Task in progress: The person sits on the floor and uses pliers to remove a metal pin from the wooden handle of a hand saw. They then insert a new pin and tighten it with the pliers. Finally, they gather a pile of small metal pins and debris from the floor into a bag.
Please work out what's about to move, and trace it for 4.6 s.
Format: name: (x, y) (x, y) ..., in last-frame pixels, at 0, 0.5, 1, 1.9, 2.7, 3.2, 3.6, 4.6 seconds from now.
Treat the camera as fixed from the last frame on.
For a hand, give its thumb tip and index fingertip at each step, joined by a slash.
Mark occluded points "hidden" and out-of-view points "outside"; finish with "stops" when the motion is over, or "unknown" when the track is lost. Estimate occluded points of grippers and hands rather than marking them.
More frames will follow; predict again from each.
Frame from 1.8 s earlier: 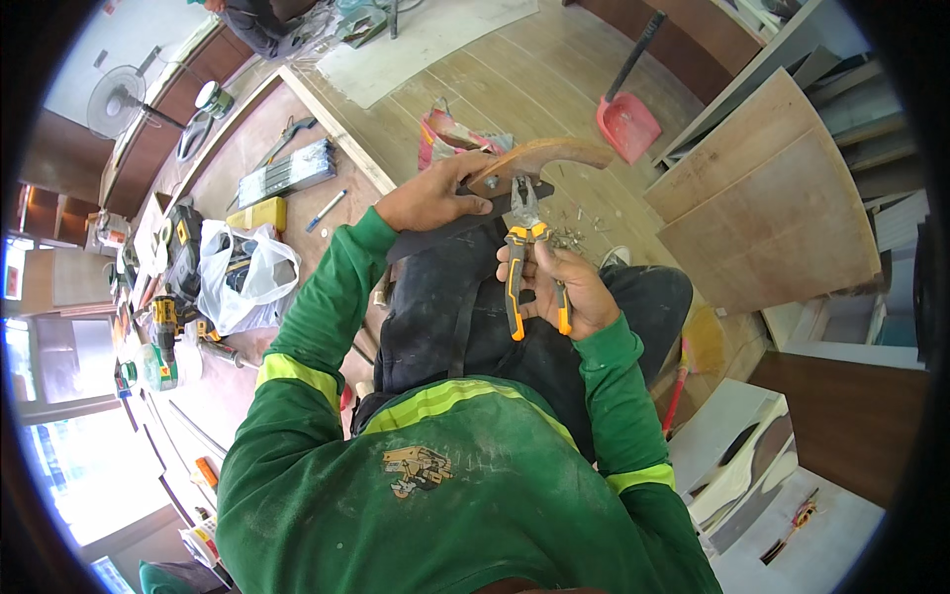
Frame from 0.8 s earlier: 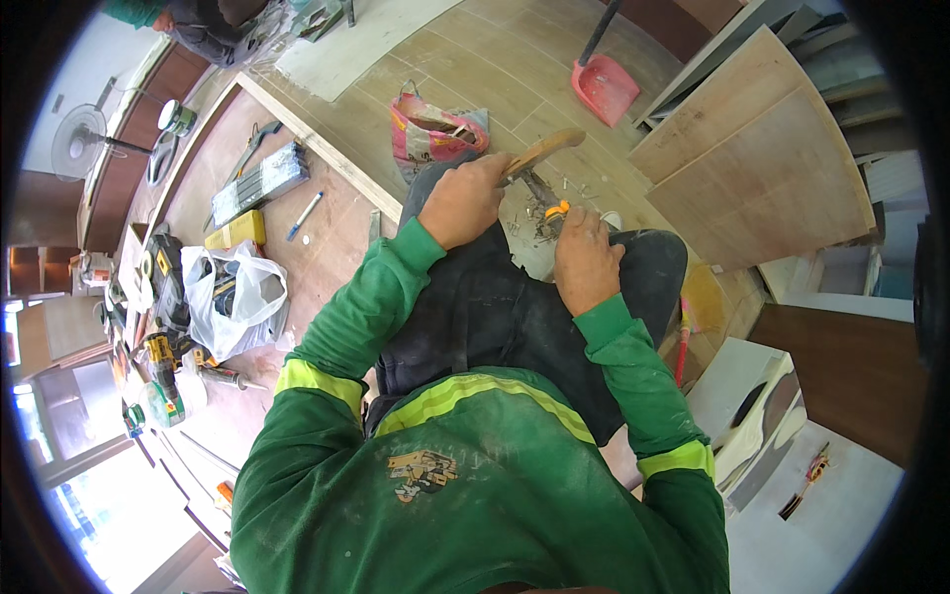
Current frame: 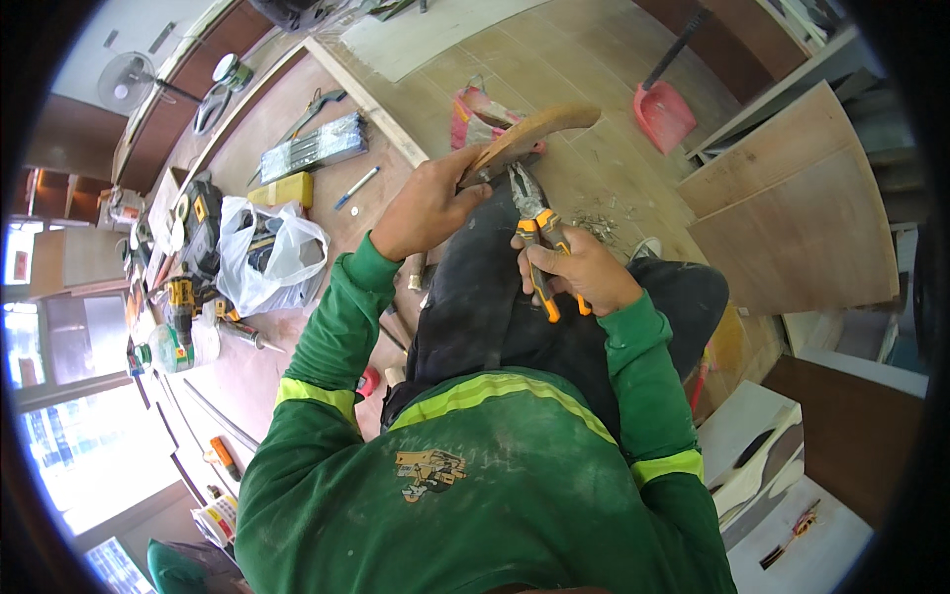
hand saw with wooden handle: (497, 157) (324, 188) (312, 220) (352, 188) (363, 190) (361, 194) (354, 204) (358, 217)
pliers with orange and grey handles: (540, 230) (406, 210) (410, 218) stops
left hand: (489, 193)/(489, 159) (332, 203)/(319, 178) (320, 240)/(310, 223) (360, 216)/(349, 192) (367, 218)/(358, 194) (367, 222)/(357, 198) (362, 227)/(352, 208) (370, 229)/(361, 199)
right hand: (530, 250)/(518, 249) (418, 224)/(419, 200) (393, 221)/(403, 198) (397, 228)/(382, 207) (403, 194)/(399, 192) (375, 194)/(378, 189) (367, 204)/(369, 197) (378, 204)/(381, 191)

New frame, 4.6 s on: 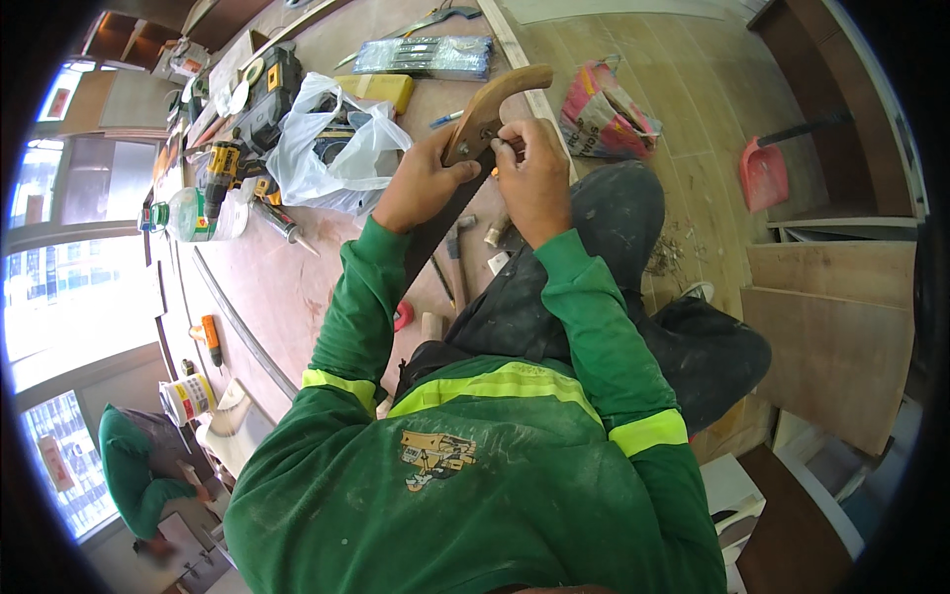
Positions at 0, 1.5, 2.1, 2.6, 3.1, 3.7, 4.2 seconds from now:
hand saw with wooden handle: (469, 148) (519, 195) (455, 176) (424, 183) (475, 189) (499, 188) (506, 178)
small metal pin: (485, 135) (534, 159) hidden hidden hidden hidden hidden
left hand: (479, 168)/(479, 131) (520, 190)/(540, 164) (457, 173)/(468, 188) (430, 177)/(443, 194) (476, 196)/(505, 170) (465, 198)/(512, 178) (478, 194)/(518, 185)
right hand: (499, 145)/(509, 133) (591, 154)/(589, 166) (543, 248)/(532, 229) (520, 209)/(525, 197) (520, 204)/(511, 193) (541, 194)/(523, 188) (583, 202)/(563, 206)

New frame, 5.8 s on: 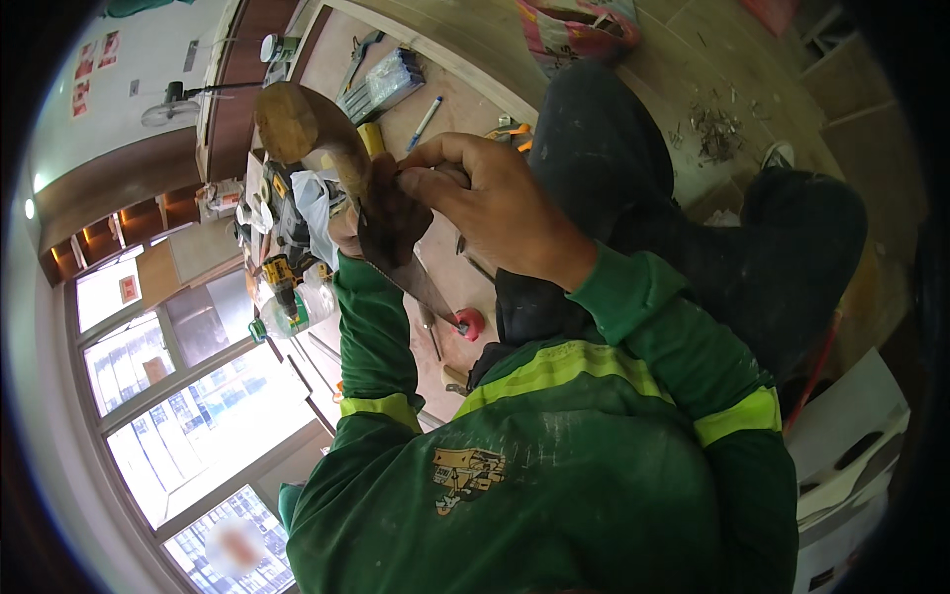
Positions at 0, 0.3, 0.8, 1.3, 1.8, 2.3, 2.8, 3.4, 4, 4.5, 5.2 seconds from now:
hand saw with wooden handle: (371, 200) (376, 196) (411, 179) (462, 178) (516, 164) (549, 166) (566, 174) (577, 162) (562, 159) (561, 162) (552, 154)
small metal pin: (398, 172) (407, 164) (422, 157) (457, 154) (511, 136) (552, 132) (570, 133) (571, 134) (573, 136) (572, 135) hidden
left hand: (346, 209)/(381, 163) (361, 205)/(390, 165) (391, 210)/(420, 176) (463, 168)/(474, 151) (523, 153)/(524, 138) (551, 162)/(556, 140) (570, 161)/(573, 145) (578, 161)/(577, 142) (563, 167)/(553, 148) (561, 166)/(555, 142) (548, 164)/(552, 142)
right hand: (404, 181)/(405, 179) (414, 176)/(416, 173) (429, 173)/(429, 172) (512, 154)/(487, 156) (600, 138)/(580, 124) (591, 114)/(586, 113) (573, 129)/(570, 117) (572, 138)/(569, 126) (571, 152)/(580, 131) (592, 175)/(586, 130) (660, 134)/(646, 129)

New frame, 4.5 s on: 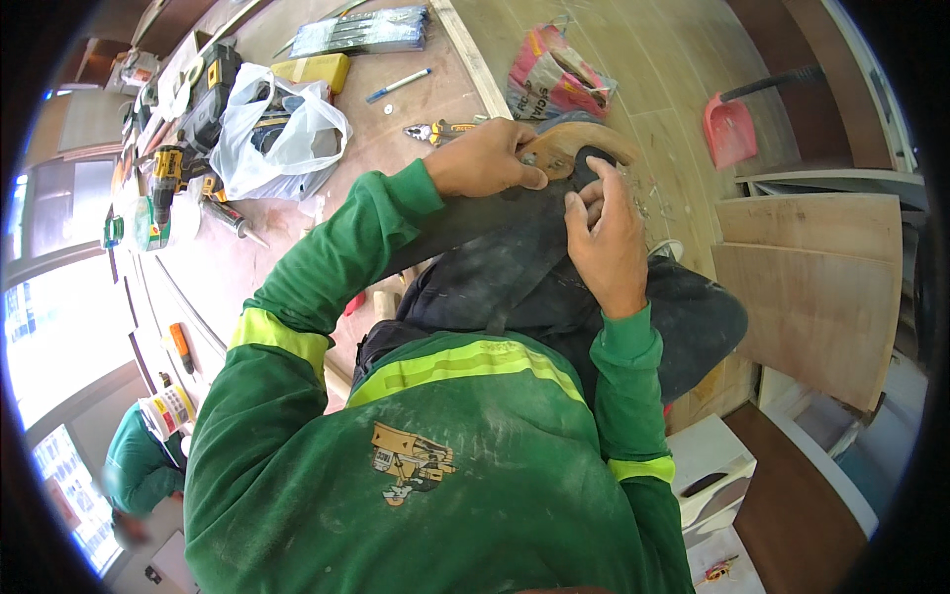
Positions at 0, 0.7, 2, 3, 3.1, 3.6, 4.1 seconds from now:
hand saw with wooden handle: (537, 181) (527, 170) (499, 150) (567, 179) (565, 176) (569, 168) (575, 173)
left hand: (540, 184)/(537, 163) (526, 177)/(527, 161) (511, 167)/(487, 154) (561, 193)/(547, 174) (561, 193)/(546, 172) (559, 194)/(552, 170) (561, 198)/(553, 175)
right hand: (568, 203)/(582, 168) (619, 198)/(609, 189) (653, 215)/(657, 216) (615, 205)/(613, 195) (597, 200)/(598, 192) (588, 189)/(592, 185) (587, 194)/(590, 191)

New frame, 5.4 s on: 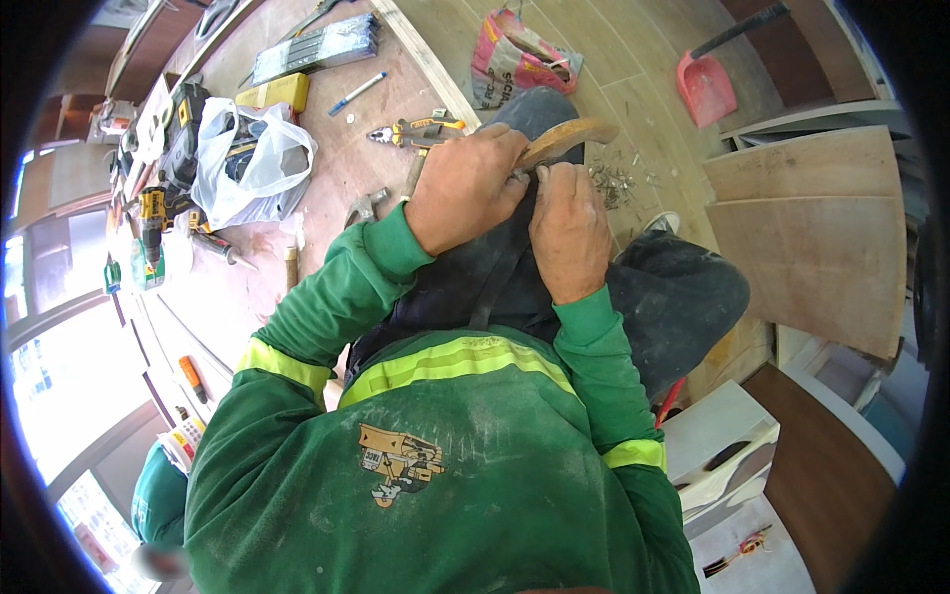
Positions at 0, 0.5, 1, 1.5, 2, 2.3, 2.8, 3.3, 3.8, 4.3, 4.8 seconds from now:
right hand: (541, 171)/(558, 183) (565, 176)/(547, 187) (585, 207)/(585, 165) (589, 213)/(585, 164) (575, 217)/(560, 183) (580, 214)/(572, 180) (561, 222)/(549, 183) (569, 216)/(557, 174) (575, 209)/(562, 166) (579, 207)/(571, 162) (567, 204)/(559, 167)

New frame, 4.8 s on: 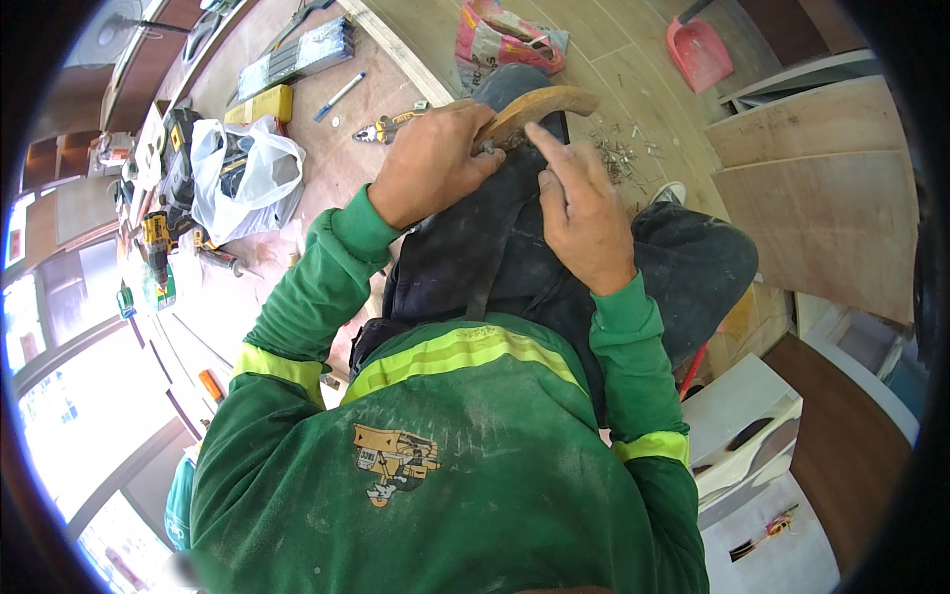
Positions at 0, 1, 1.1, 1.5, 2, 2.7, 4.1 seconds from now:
hand saw with wooden handle: (505, 126) (509, 137) (508, 135) (500, 151) (484, 136) (264, 154) (424, 73)
pliers with orange and grey handles: (387, 129) (387, 129) (387, 129) (387, 129) (387, 129) (373, 135) (497, 137)
small metal pin: (519, 143) (521, 149) (520, 146) hidden hidden (267, 130) hidden
left hand: (502, 155)/(485, 132) (501, 161)/(489, 139) (502, 160)/(491, 136) (489, 185)/(506, 140) (471, 177)/(495, 128) (274, 168)/(265, 138) (407, 117)/(412, 74)
right hand: (550, 182)/(536, 145) (546, 152)/(525, 169) (541, 149)/(530, 165) (533, 148)/(516, 163) (498, 144)/(520, 149) (386, 140)/(382, 115) (492, 173)/(501, 119)

